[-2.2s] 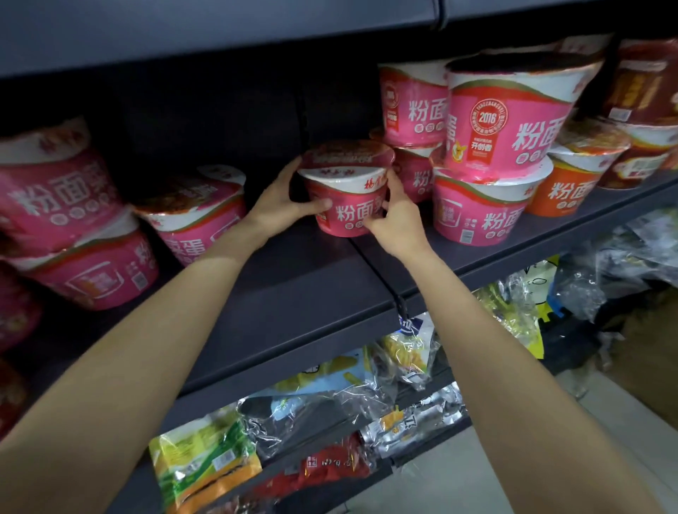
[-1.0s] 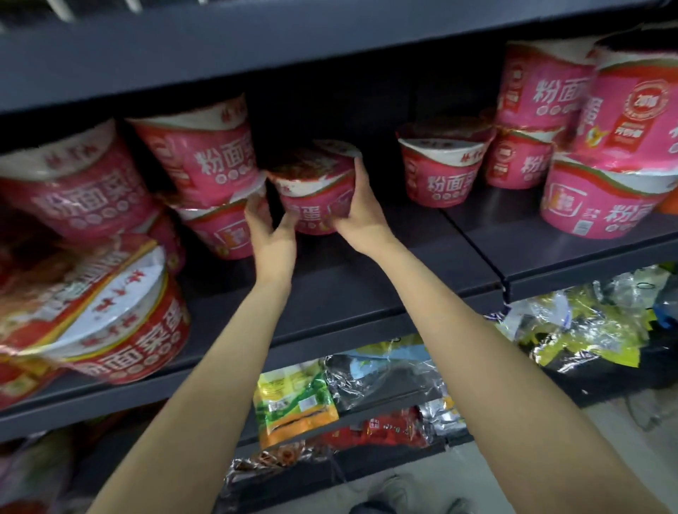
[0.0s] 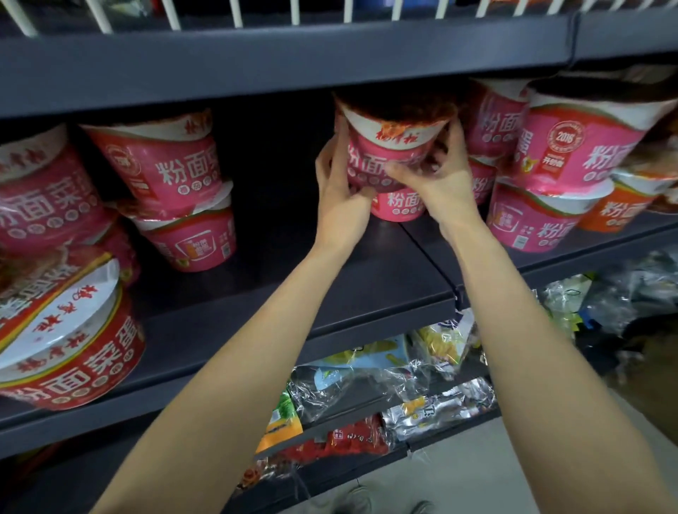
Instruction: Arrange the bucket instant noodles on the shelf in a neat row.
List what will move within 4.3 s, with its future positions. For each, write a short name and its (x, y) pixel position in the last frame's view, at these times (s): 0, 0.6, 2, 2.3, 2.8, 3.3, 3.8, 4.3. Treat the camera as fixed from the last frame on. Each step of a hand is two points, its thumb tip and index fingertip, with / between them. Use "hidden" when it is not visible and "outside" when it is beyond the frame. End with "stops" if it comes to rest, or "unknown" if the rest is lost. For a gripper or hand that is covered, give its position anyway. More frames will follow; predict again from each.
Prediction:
pink noodle bucket: (399, 201) (399, 201) (379, 208) (369, 207) (361, 203) (355, 206) (331, 202) (331, 202)
pink noodle bucket: (390, 143) (416, 133) (383, 136) (371, 137) (357, 133) (354, 134) (328, 135) (328, 135)
pink noodle bucket: (161, 161) (161, 161) (161, 161) (161, 161) (161, 161) (161, 161) (161, 161) (188, 160)
pink noodle bucket: (193, 235) (193, 235) (193, 235) (193, 235) (193, 235) (193, 235) (193, 235) (217, 232)
left hand: (374, 184)/(339, 120) (400, 193)/(383, 141) (379, 180)/(338, 153) (364, 179)/(328, 157) (352, 172)/(318, 152) (345, 174)/(314, 154) (244, 219)/(219, 183) (217, 268)/(159, 214)
right hand: (379, 162)/(430, 114) (422, 163)/(452, 134) (387, 187)/(415, 162) (372, 169)/(402, 149) (365, 175)/(389, 151) (355, 184)/(378, 151) (318, 213)/(315, 188) (205, 240)/(219, 183)

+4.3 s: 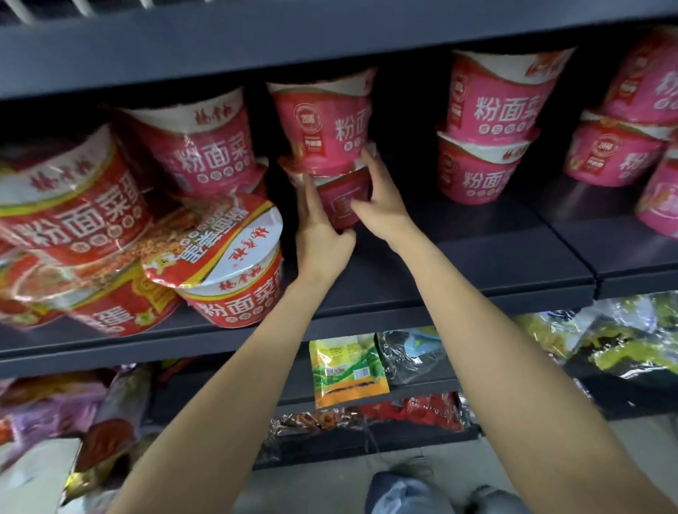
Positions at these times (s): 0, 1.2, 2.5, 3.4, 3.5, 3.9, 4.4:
pink noodle bucket: (326, 120) (481, 137) (578, 134) (570, 130) (565, 129) (563, 131) (573, 138)
pink noodle bucket: (337, 193) (428, 225) (515, 228) (518, 230) (517, 230) (516, 232) (532, 230)
left hand: (347, 224)/(304, 170) (461, 260)/(394, 195) (565, 251)/(480, 175) (546, 249)/(482, 191) (546, 249)/(481, 195) (549, 252)/(478, 193) (280, 284)/(271, 248)
right hand: (340, 197)/(356, 143) (435, 190)/(541, 141) (545, 182)/(658, 125) (560, 192)/(640, 136) (556, 191)/(633, 135) (549, 193)/(647, 138) (368, 261)/(368, 225)

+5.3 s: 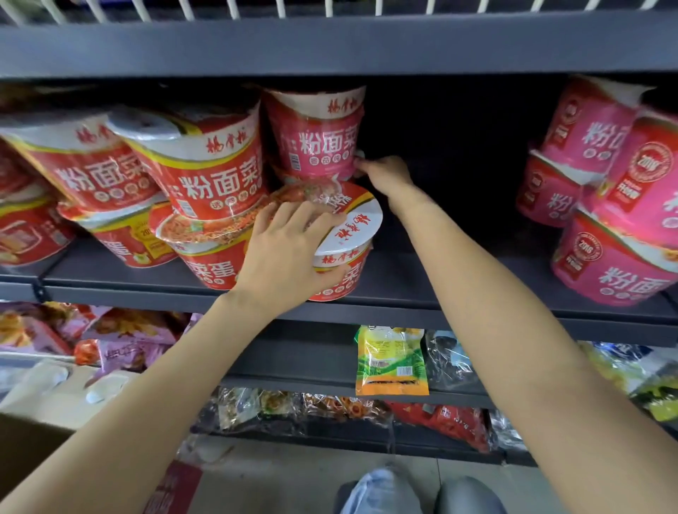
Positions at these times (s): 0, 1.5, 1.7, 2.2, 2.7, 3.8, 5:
pink noodle bucket: (317, 132) (493, 140) (481, 132) (494, 130) (503, 121) stops
pink noodle bucket: (318, 178) (457, 215) (455, 216) (459, 214) (471, 196) (478, 192) (478, 192)
red noodle bucket: (328, 238) (319, 222) (319, 222) (319, 222) (319, 222) (326, 227) (341, 183)
left hand: (343, 259)/(336, 217) (471, 197)/(413, 144) (471, 196)/(415, 148) (470, 198)/(427, 141) (491, 175)/(445, 131) (297, 251)/(291, 210) (244, 237)/(260, 215)
right hand: (351, 159)/(354, 172) (486, 170)/(553, 137) (460, 164)/(558, 124) (456, 166)/(553, 130) (491, 177)/(523, 149) (349, 250)/(354, 207) (333, 205)/(327, 163)

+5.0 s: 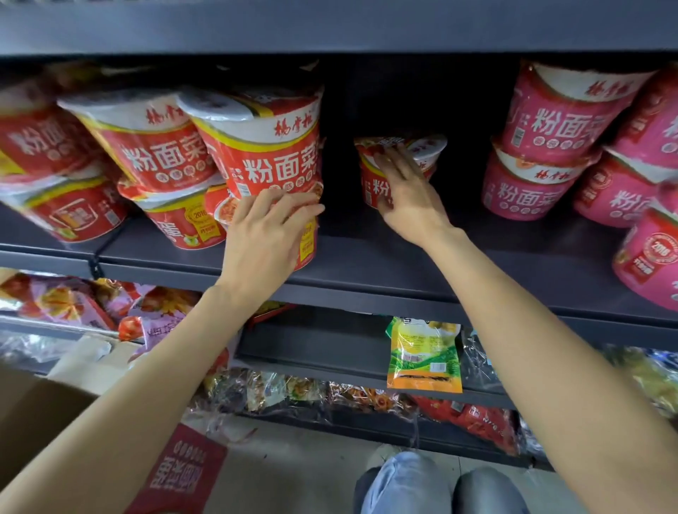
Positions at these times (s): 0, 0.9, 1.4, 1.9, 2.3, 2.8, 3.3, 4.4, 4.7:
red noodle bucket: (397, 172) (390, 175) (390, 175) (390, 175) (405, 178) (367, 171) (353, 168) stops
red noodle bucket: (263, 143) (271, 140) (323, 152) (465, 160) (479, 153) (453, 128) (445, 114) (446, 107) (439, 105)
red noodle bucket: (278, 228) (274, 235) (324, 243) (433, 244) (447, 239) (429, 204) (427, 194) (432, 186) (430, 185)
left hand: (299, 223)/(315, 202) (277, 222)/(213, 167) (320, 231)/(270, 166) (422, 231)/(383, 164) (394, 177)/(398, 161) (335, 154)/(331, 149) (415, 176)/(389, 144) (415, 166)/(409, 148) (410, 160)/(407, 149)
right hand: (383, 194)/(379, 151) (242, 186)/(326, 109) (313, 225)/(379, 153) (432, 234)/(517, 167) (445, 224)/(533, 167) (431, 186)/(509, 140) (441, 186)/(475, 162) (442, 172)/(474, 150) (446, 161)/(477, 132)

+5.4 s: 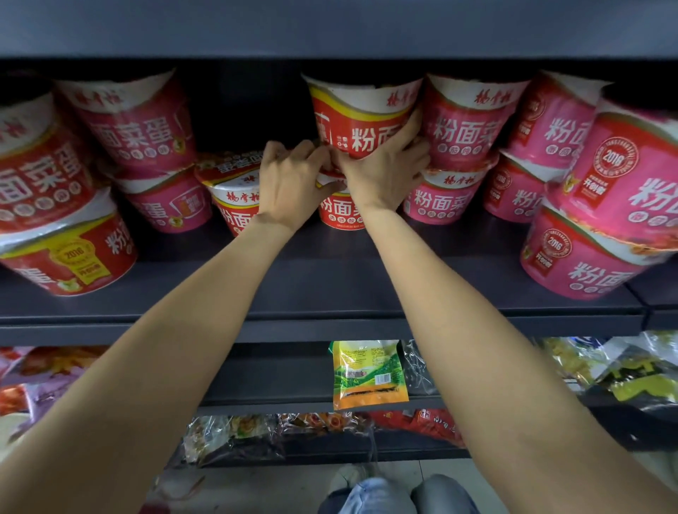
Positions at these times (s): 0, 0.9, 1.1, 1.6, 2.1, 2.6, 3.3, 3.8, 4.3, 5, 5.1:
red noodle bucket: (237, 191) (237, 191) (237, 191) (237, 191) (237, 191) (237, 191) (235, 196) (241, 190) (255, 186) stops
red noodle bucket: (362, 117) (345, 113) (345, 113) (341, 114) (355, 114) (346, 113) stops
pink noodle bucket: (132, 123) (132, 123) (132, 123) (132, 123) (132, 123) (132, 123) (132, 123) (132, 123) (91, 125) (96, 139) (95, 146)
pink noodle bucket: (169, 199) (169, 199) (169, 199) (169, 199) (169, 199) (169, 199) (169, 199) (151, 198) (136, 206) (114, 222) (114, 231)
left hand: (342, 181)/(318, 170) (331, 171)/(320, 165) (336, 170)/(324, 164) (341, 153)/(292, 108) (364, 139)/(309, 102) (349, 138)/(305, 102) (163, 211)/(133, 178) (134, 216)/(132, 178) (131, 189)/(128, 189) outside outside
right hand: (329, 145)/(419, 114) (339, 150)/(392, 117) (342, 153)/(393, 118) (362, 176)/(392, 136) (344, 182)/(387, 154) (358, 172)/(391, 150) (234, 221)/(228, 183) (245, 185)/(239, 161) (176, 181)/(185, 152) (109, 216)/(175, 174) (110, 226)/(175, 187)

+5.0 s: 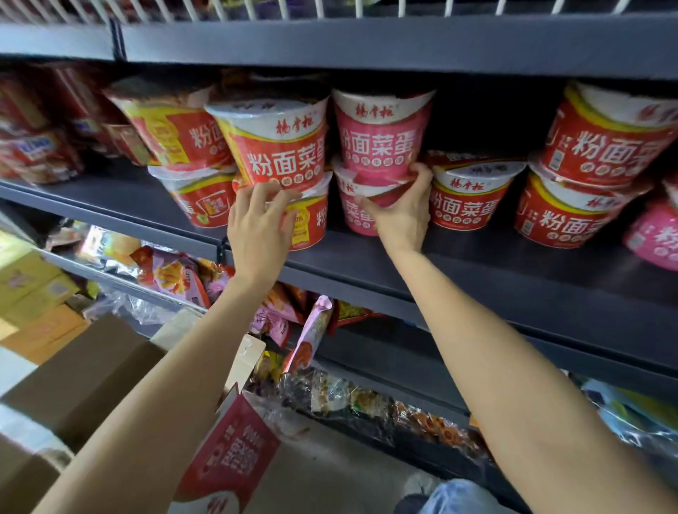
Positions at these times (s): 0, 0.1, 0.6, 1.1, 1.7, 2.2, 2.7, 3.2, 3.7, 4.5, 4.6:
pink noodle bucket: (381, 132) (385, 138) (468, 182) outside outside outside outside outside outside outside outside
pink noodle bucket: (371, 201) (373, 209) (447, 277) outside outside outside outside outside outside outside outside
left hand: (291, 207)/(290, 194) (288, 207)/(288, 195) (437, 256)/(394, 193) outside outside outside outside outside outside outside outside
right hand: (356, 195)/(410, 168) (357, 203)/(411, 179) (448, 283)/(513, 239) outside outside outside outside outside outside outside outside

